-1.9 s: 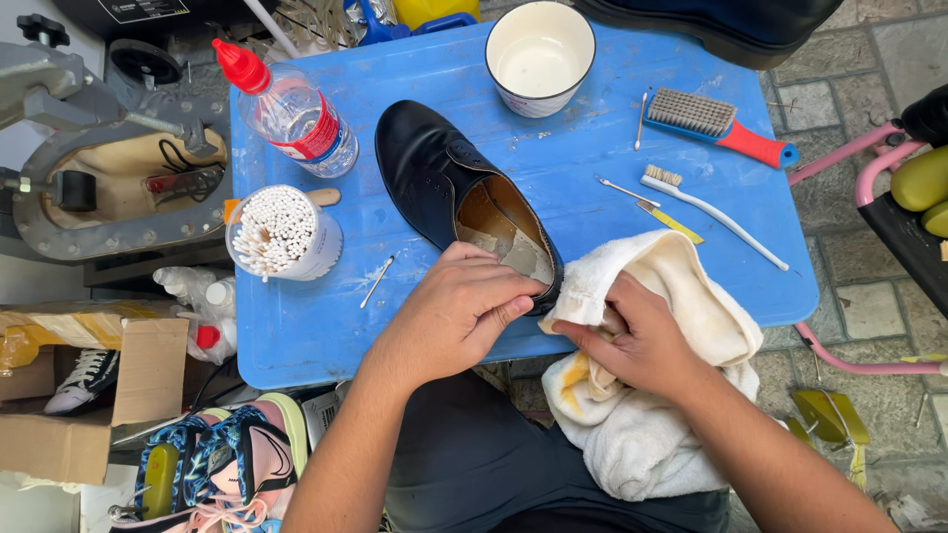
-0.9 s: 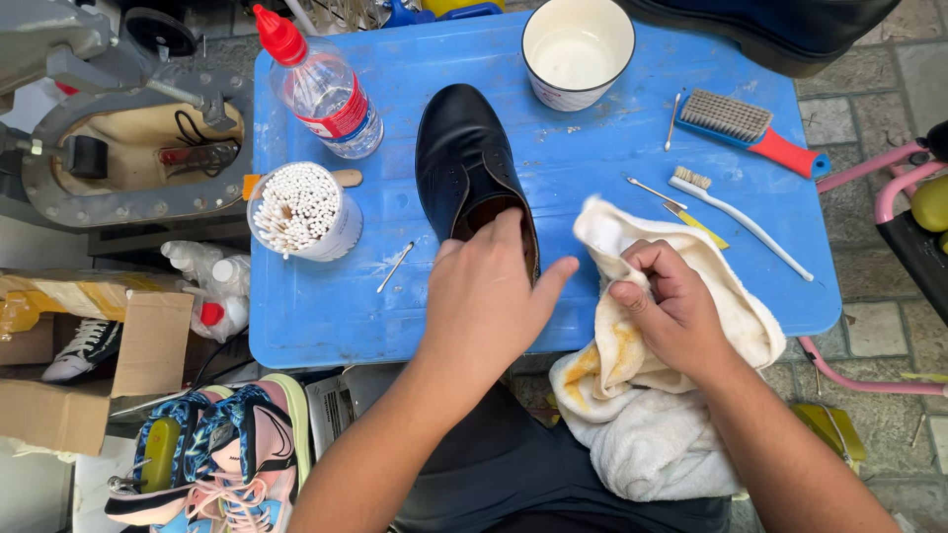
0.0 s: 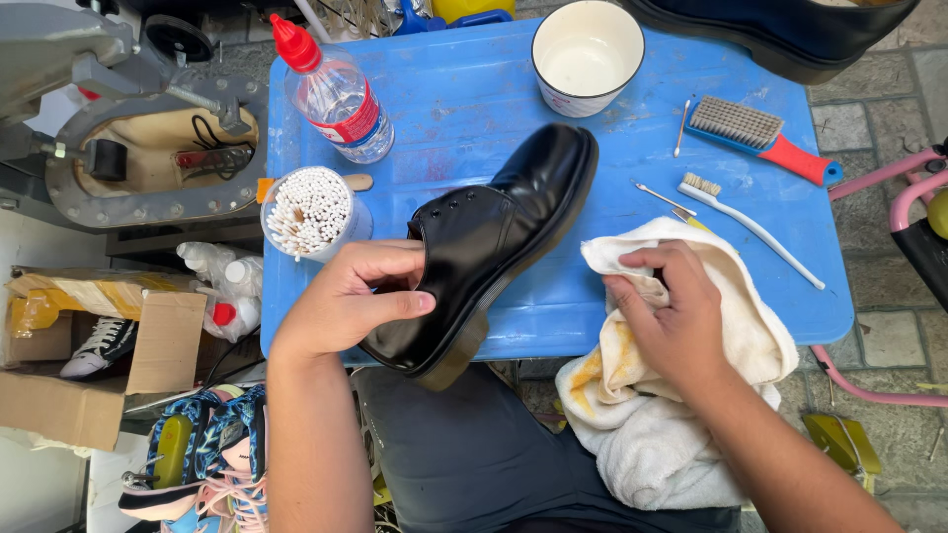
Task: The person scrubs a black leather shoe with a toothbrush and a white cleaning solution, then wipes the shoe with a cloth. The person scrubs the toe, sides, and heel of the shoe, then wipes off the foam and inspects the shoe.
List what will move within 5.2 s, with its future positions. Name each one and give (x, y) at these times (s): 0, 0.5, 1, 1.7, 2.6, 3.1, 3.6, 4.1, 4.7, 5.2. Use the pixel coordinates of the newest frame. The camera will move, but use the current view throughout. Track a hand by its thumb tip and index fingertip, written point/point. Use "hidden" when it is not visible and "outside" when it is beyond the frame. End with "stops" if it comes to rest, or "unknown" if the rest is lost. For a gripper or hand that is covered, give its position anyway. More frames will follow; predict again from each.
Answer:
black leather shoe: (489, 249) (493, 259) (499, 257) (502, 241) (497, 234) (497, 242) (503, 239) (503, 237) (500, 228) (504, 235)
stained white cloth: (667, 367) (664, 370) (665, 370) (637, 368) (641, 368) (645, 370) (635, 372) stops
left hand: (428, 305)/(412, 295) (425, 316)/(403, 301) (427, 301)/(432, 283) (446, 253)/(427, 278) (438, 248)/(426, 274) (441, 246)/(422, 266) (444, 240)/(424, 257) (442, 232)/(426, 250) stops
right hand: (614, 284)/(631, 261) (626, 271)/(640, 261) (674, 247)/(656, 251) (463, 330)/(451, 308) (493, 287)/(483, 280) (502, 301)/(481, 289) (472, 335)/(445, 324) (469, 326)/(448, 319) (478, 327)/(443, 319) (496, 314)/(471, 303)

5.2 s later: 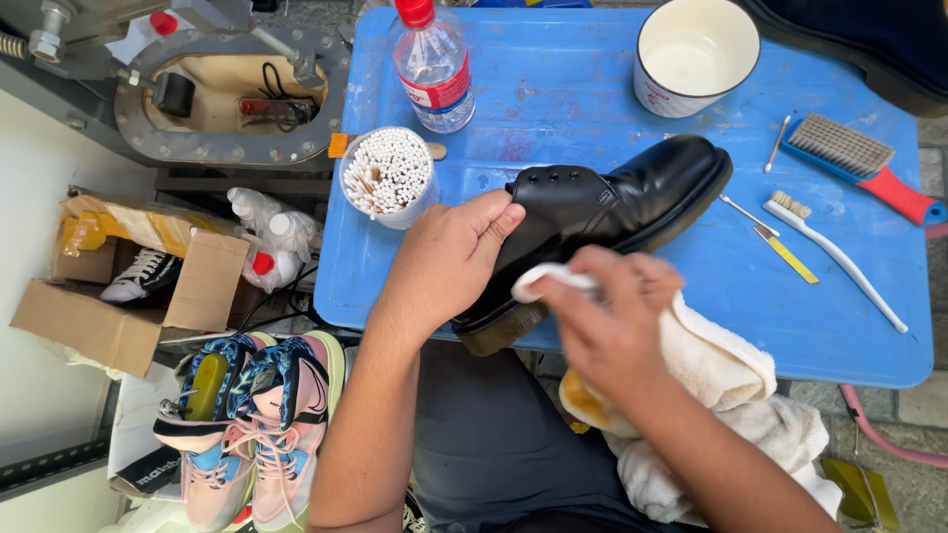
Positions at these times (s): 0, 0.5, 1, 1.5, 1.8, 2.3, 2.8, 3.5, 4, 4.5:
black leather shoe: (585, 225) (592, 204) (593, 209) (597, 205) (599, 202) (598, 202) (602, 215) (590, 251) (593, 257) (589, 266)
stained white cloth: (704, 388) (701, 390) (676, 404) (692, 405) (693, 393) (695, 404) (674, 374) (699, 386) (687, 381) (692, 394)
left hand: (522, 211)/(495, 230) (537, 206)/(520, 222) (540, 210)/(521, 226) (545, 212)/(519, 225) (547, 212)/(520, 226) (540, 210)/(519, 222) (547, 220)/(519, 233) (552, 269)/(532, 270) (572, 314)/(548, 315) (583, 349)/(561, 324)
right hand: (558, 305)/(536, 290) (560, 331)/(569, 299) (498, 424)/(489, 400) (509, 353)/(528, 344) (565, 316)/(573, 306) (512, 354)/(544, 353) (681, 208)/(708, 215) (654, 279)/(694, 221) (732, 232)/(739, 188) (698, 240)/(707, 191)

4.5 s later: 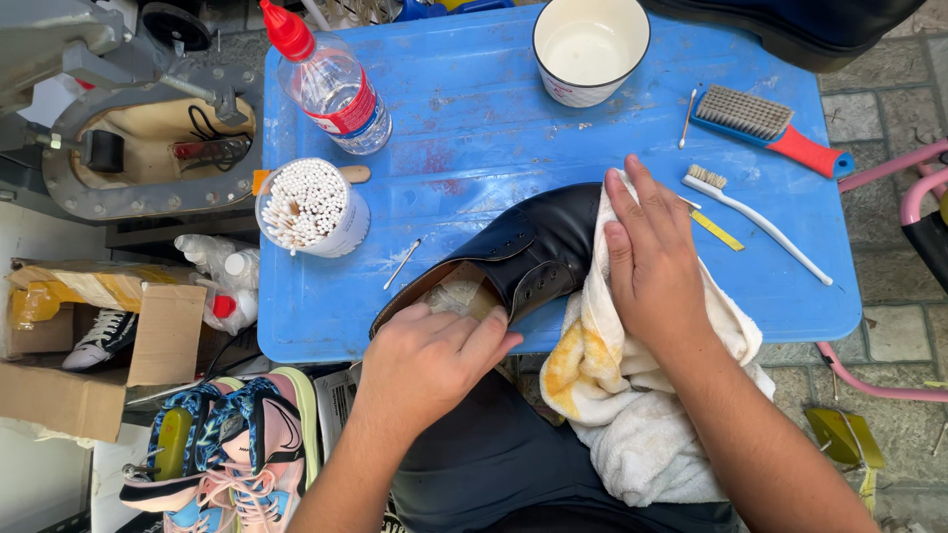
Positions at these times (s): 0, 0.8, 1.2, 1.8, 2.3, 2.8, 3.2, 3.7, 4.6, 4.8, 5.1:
black leather shoe: (511, 264) (490, 243) (532, 244) (481, 256) (483, 244) (528, 251) (539, 234) (537, 237) (543, 239) stops
stained white cloth: (637, 370) (627, 388) stops
left hand: (517, 345)/(492, 324) (427, 258)/(405, 290) (480, 282)/(426, 232) (692, 246)/(664, 178) (669, 193)/(642, 165) (475, 309)/(461, 207) (534, 202)/(479, 182) (429, 241)/(421, 223) (472, 260)/(427, 276) (472, 282)/(444, 256) (484, 263)/(453, 265)
right hand: (612, 223)/(612, 176) (609, 267)/(662, 208) (629, 251)/(610, 198) (611, 293)/(588, 230) (616, 276)/(607, 200) (620, 261)/(608, 201) (630, 269)/(621, 204) (651, 229)/(630, 210) (654, 225)/(632, 212) stops

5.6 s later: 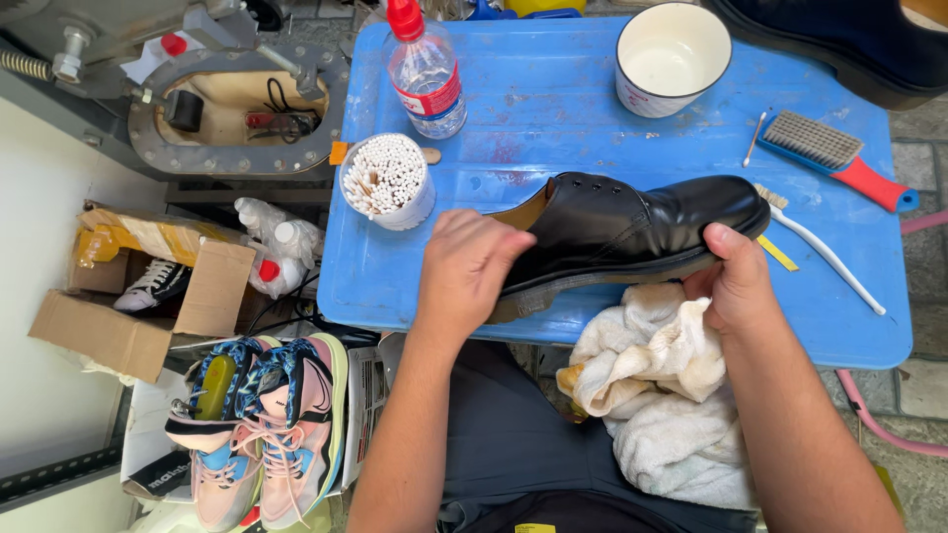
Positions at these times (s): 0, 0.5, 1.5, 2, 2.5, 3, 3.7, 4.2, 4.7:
black leather shoe: (607, 234) (605, 237) (603, 241) (607, 241) (619, 231) (613, 233) (547, 242) (566, 246) (563, 248)
left hand: (527, 240)/(512, 239) (490, 245)/(475, 230) (490, 300)/(481, 212) (498, 302)/(497, 234) (470, 245)/(466, 214) (466, 257)/(458, 215) (489, 312)/(420, 230) (569, 313)/(549, 249) (557, 311)/(561, 316)
right hand: (717, 231)/(685, 218) (720, 236)/(688, 231) (725, 236)/(695, 222) (730, 233)/(701, 222) (730, 232)/(706, 215) (734, 240)/(708, 211) (632, 293)/(662, 188) (644, 256)/(656, 218) (607, 282)/(610, 253)

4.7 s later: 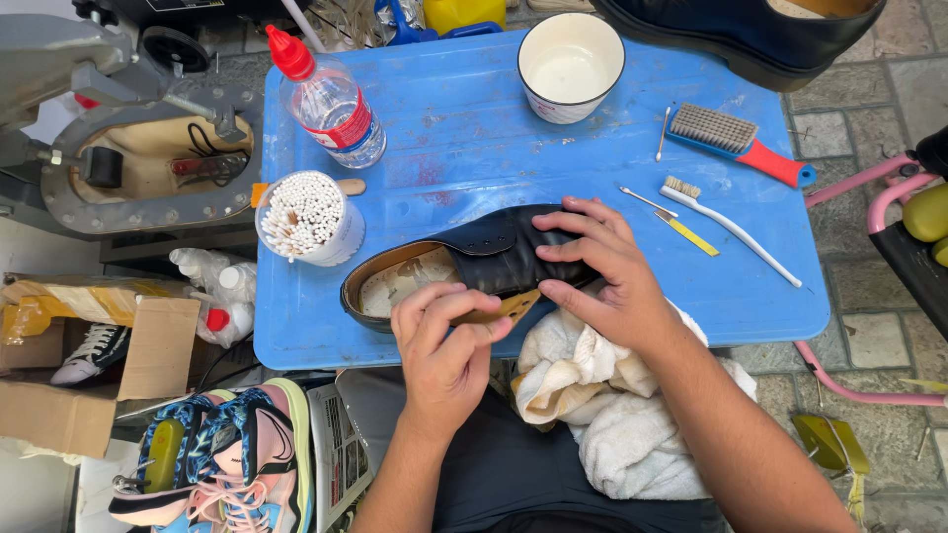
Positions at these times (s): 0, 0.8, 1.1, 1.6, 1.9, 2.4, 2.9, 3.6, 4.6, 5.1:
stained white cloth: (622, 394) (622, 394) (622, 394) (622, 394) (622, 394) (622, 394) (622, 394) (622, 394) (646, 393) (645, 370)
left hand: (499, 323)/(501, 329) (515, 336)/(504, 346) (492, 320)/(490, 301) (496, 312)/(496, 288) (502, 319)/(507, 291) (475, 275)/(464, 279) (489, 265)/(457, 257) (511, 264)/(470, 304) (578, 331)/(551, 303) (616, 318)/(633, 277)
right hand: (546, 287)/(544, 259) (527, 260)/(539, 233) (556, 271)/(542, 219) (536, 248)/(522, 197) (575, 290)/(572, 227) (563, 253)/(555, 209) (592, 305)/(590, 253) (654, 336)/(659, 282) (616, 361)/(611, 286) (688, 318)/(650, 289)

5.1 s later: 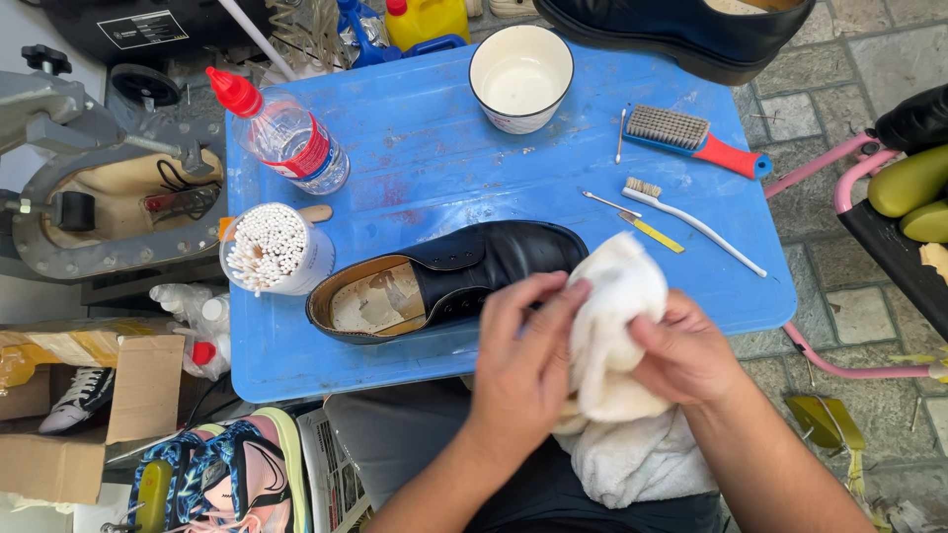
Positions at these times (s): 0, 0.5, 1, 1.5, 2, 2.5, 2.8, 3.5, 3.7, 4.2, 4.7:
stained white cloth: (615, 370) (639, 323) (638, 298) (643, 289) (631, 275) (629, 309) (612, 372) (611, 368) (609, 368) stops
left hand: (568, 327)/(578, 286) (421, 284)/(410, 287) (427, 286)/(406, 277) (434, 283)/(424, 252) (429, 288)/(423, 262) (446, 293)/(436, 272) (458, 289)/(448, 258) (450, 281)/(438, 239) (450, 283)/(435, 242) (441, 275)/(406, 254) (445, 282)/(409, 269)
right hand: (644, 319)/(608, 291) (622, 191)/(623, 170) (535, 79)/(541, 65) (535, 92)/(542, 77) (556, 66)/(545, 64) (585, 167)/(577, 144) (509, 292)/(496, 274) (492, 269)/(472, 237) (489, 276)/(465, 249) (479, 267)/(452, 241) (469, 264)/(443, 246)

